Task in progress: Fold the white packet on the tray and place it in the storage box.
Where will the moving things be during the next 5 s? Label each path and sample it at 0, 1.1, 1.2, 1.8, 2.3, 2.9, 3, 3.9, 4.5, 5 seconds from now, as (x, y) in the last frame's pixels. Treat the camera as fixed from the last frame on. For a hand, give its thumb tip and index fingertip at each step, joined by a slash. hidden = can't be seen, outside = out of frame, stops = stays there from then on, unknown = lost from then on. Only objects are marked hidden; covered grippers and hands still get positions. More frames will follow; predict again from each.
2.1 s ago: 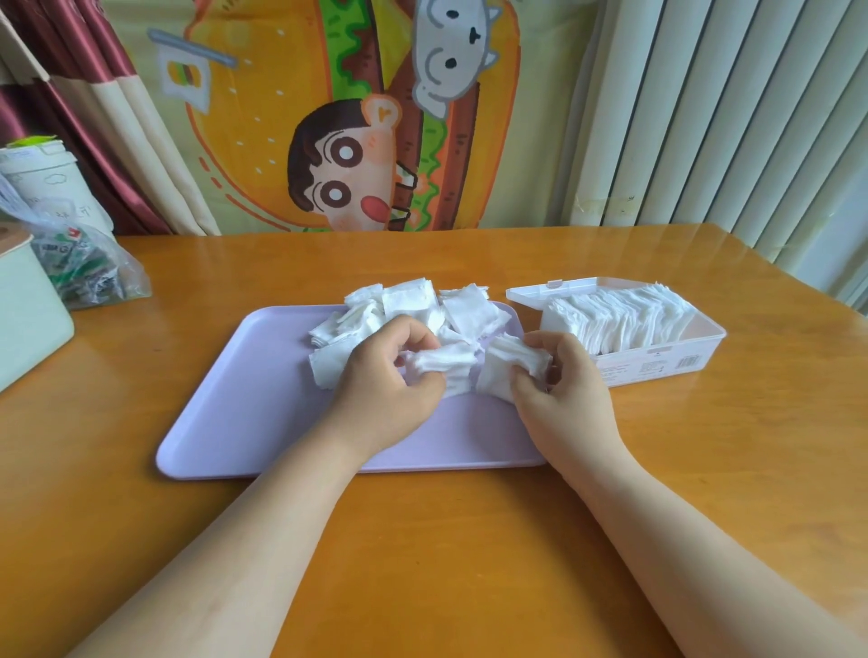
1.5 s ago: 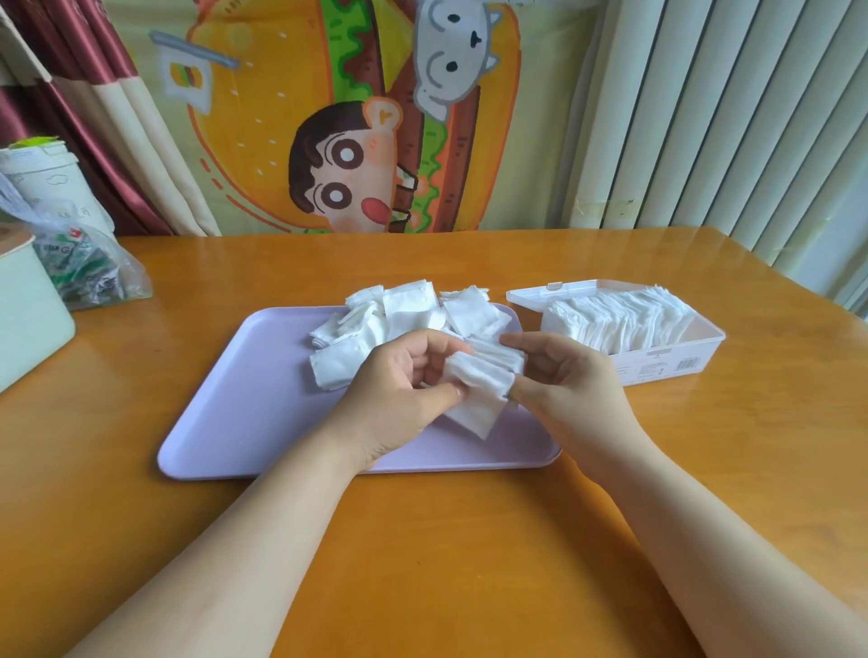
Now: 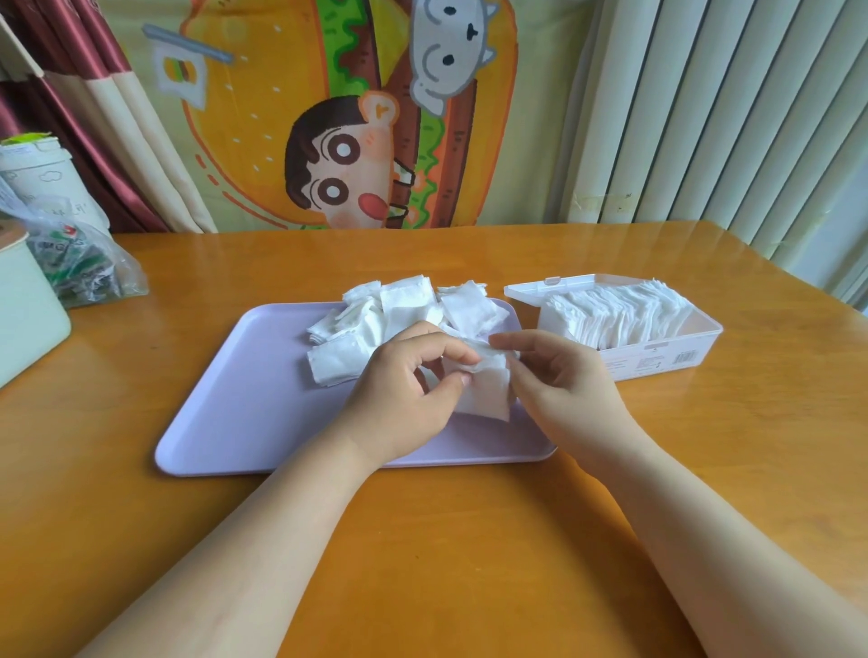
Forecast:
stack of white cotton pads: (480, 380) (485, 378) (484, 377) (484, 383) (476, 380) (511, 326) (532, 311) (597, 314) (572, 328) hidden
left hand: (463, 376)/(476, 366) (465, 366)/(461, 370) (461, 362)/(455, 368) (463, 360)/(455, 349) (480, 405)/(461, 375) (501, 342)/(501, 313) (519, 323)/(525, 296) (586, 326)/(578, 302) (585, 324)/(579, 319) (426, 357)/(423, 338)
right hand: (513, 358)/(495, 344) (503, 350)/(500, 354) (505, 348)/(501, 352) (484, 372)/(489, 363) (498, 395)/(481, 336) (518, 349)/(502, 326) (539, 326)/(526, 316) (603, 312)/(632, 322) (577, 322)/(595, 337) (498, 300)/(508, 331)

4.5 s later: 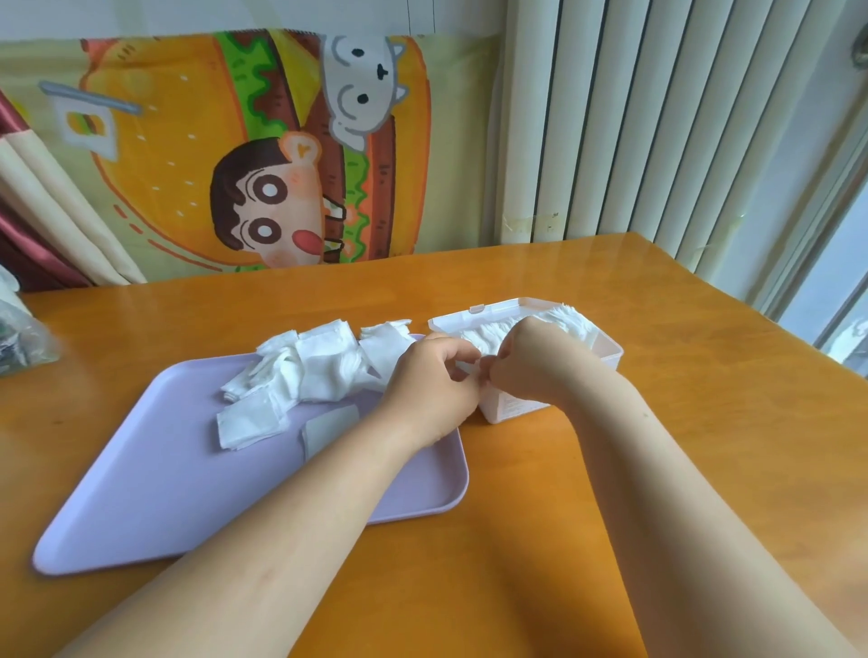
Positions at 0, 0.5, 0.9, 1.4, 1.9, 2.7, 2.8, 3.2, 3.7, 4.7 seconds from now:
stack of white cotton pads: (330, 429) (330, 429) (316, 435) (295, 424) (311, 428) (321, 448) (320, 449) (330, 435) (331, 432) (376, 403)
left hand: (491, 364)/(486, 358) (337, 410)/(336, 389) (337, 441)/(329, 425) (311, 423)/(319, 402) (328, 424)/(325, 376) (339, 435)/(330, 422) (340, 435)/(332, 422) (344, 433)/(339, 408) (339, 422)/(347, 423) (339, 415)/(324, 400)
right hand: (488, 358)/(509, 371) (392, 353)/(403, 385) (371, 402)/(374, 380) (366, 396)/(362, 401) (375, 411)/(363, 388) (356, 407)/(337, 412) (358, 405)/(336, 412) (375, 426)/(346, 411) (385, 430)/(349, 376) (406, 389)/(392, 370)

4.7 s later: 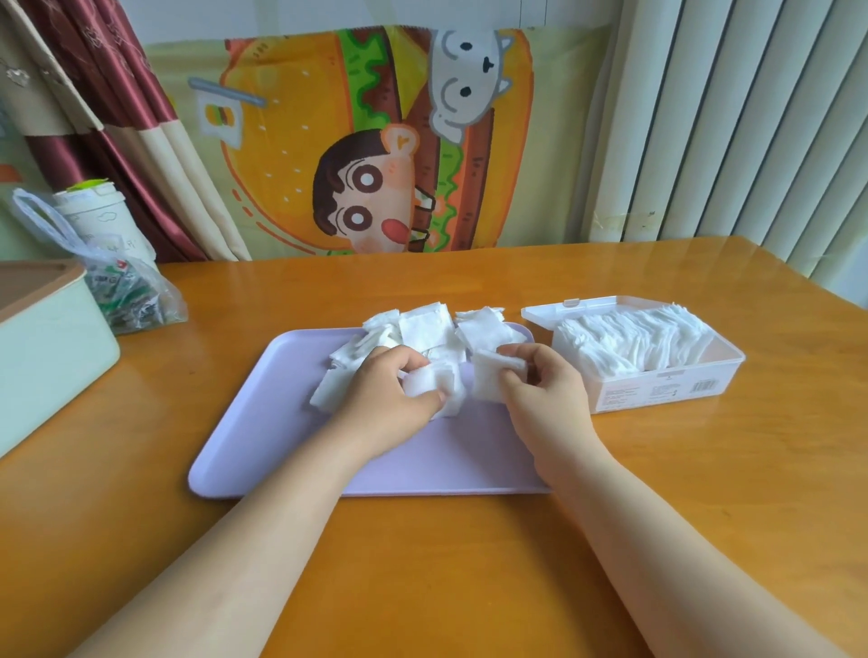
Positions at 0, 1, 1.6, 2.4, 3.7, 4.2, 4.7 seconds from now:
stack of white cotton pads: (496, 376) (453, 390) (460, 392) (458, 394) (473, 376) (460, 381) (449, 398)
folded white cotton pad: (332, 389) (332, 389) (332, 389) hidden (382, 371) (441, 410) (442, 417)
left hand: (443, 389)/(430, 373) (450, 401)/(439, 358) (462, 409)/(453, 389) (359, 394)/(353, 390) (383, 372)/(380, 338) (443, 413)/(431, 389) (433, 411)/(433, 390)
right hand: (512, 370)/(499, 350) (464, 405)/(455, 364) (480, 364)/(459, 357) (460, 394)/(458, 365) (475, 374)/(478, 346) (474, 396)/(468, 359) (460, 391)/(456, 369)

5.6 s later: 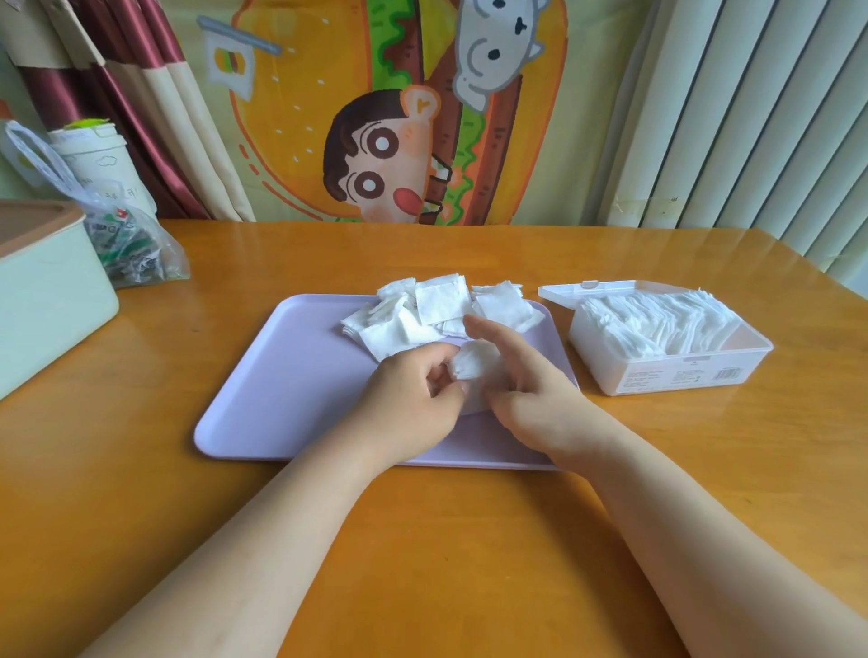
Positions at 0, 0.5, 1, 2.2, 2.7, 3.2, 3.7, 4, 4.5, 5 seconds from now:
stack of white cotton pads: (476, 372) (493, 359) (491, 362) (464, 370) (476, 374) (505, 323) (690, 270) (705, 317) (659, 334) (634, 338)
left hand: (459, 385)/(463, 384) (418, 371)/(411, 369) (418, 405)/(427, 384) (451, 382)/(446, 351) (475, 394)/(464, 388) (499, 329)/(499, 318) (628, 289)/(632, 272) (664, 333)/(675, 342) (641, 342)/(655, 339) (634, 360)/(633, 331)
right hand: (501, 395)/(468, 322) (499, 355)/(504, 319) (495, 360)/(497, 323) (458, 394)/(466, 344) (507, 397)/(467, 326) (507, 343)/(500, 311) (693, 264)/(684, 276) (700, 311)/(725, 339) (674, 342)/(678, 304) (647, 337)/(674, 314)

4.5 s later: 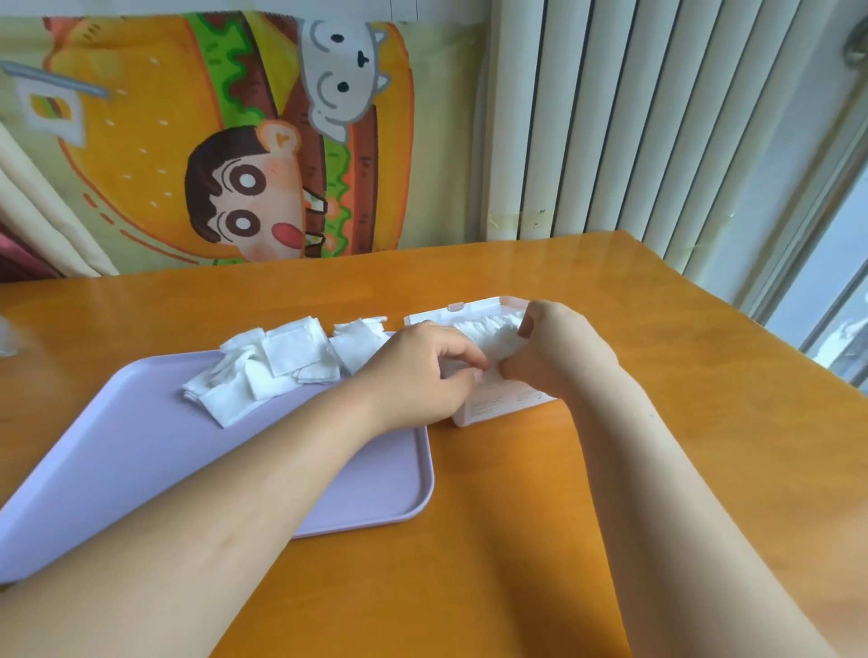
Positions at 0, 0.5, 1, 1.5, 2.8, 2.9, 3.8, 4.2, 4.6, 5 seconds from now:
stack of white cotton pads: (496, 358) (472, 366) (466, 362) hidden hidden hidden hidden hidden hidden hidden
stack of white cotton pads: hidden hidden hidden hidden (336, 350) (344, 356) (349, 405) (321, 428) (314, 435) (308, 431)
left hand: (475, 371)/(489, 365) (468, 391)/(467, 360) (465, 388)/(463, 371) (300, 399)/(293, 337) (275, 434)/(287, 417) (267, 424)/(283, 409) (245, 391)/(250, 373) (298, 441)/(288, 418) (297, 431)/(288, 405) (294, 424)/(280, 414)
right hand: (511, 363)/(518, 324) (486, 363)/(510, 336) (492, 348)/(508, 355) (336, 381)/(339, 355) (335, 357)/(353, 380) (339, 361)/(349, 386) (344, 397)/(342, 397) (339, 408)/(336, 404) (331, 415)/(311, 411) (334, 414)/(302, 428)

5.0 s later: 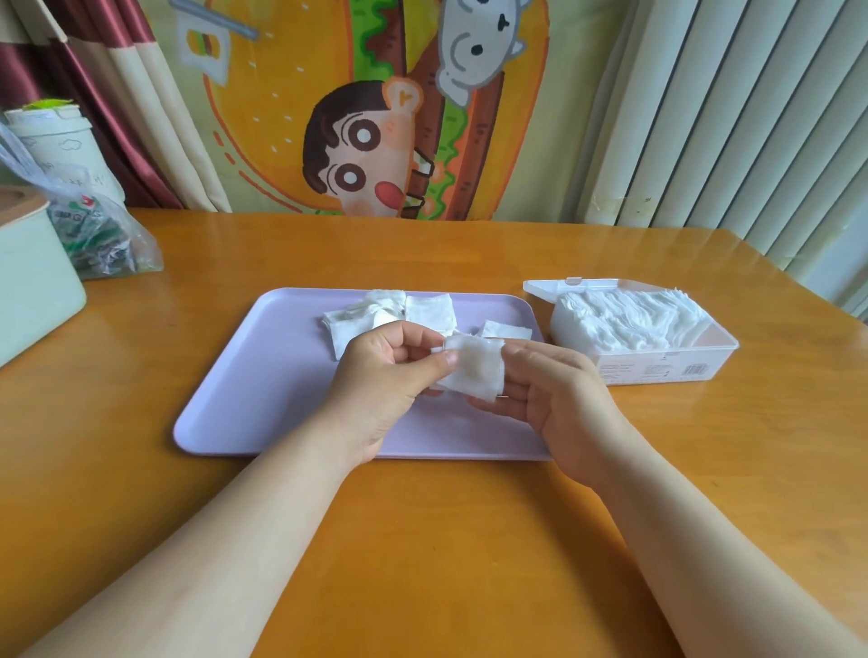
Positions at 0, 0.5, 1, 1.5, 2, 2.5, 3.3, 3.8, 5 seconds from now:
stack of white cotton pads: (472, 366) (490, 357) (477, 367) (475, 369) (485, 369) (520, 341) (519, 351) (481, 362) (550, 328)
left hand: (453, 359)/(444, 348) (416, 328)/(423, 330) (457, 364)/(454, 332) (459, 365)/(453, 328) (478, 368)/(481, 354) (450, 361)/(456, 342) (468, 399)/(465, 387) (458, 376)/(464, 339) (490, 374)/(476, 360)
right hand: (500, 354)/(471, 361) (515, 345)/(491, 350) (499, 350)/(475, 352) (481, 367)/(470, 354) (498, 336)/(477, 359) (525, 341)/(520, 329) (524, 344)/(526, 340) (505, 355)/(489, 342) (571, 338)/(557, 315)

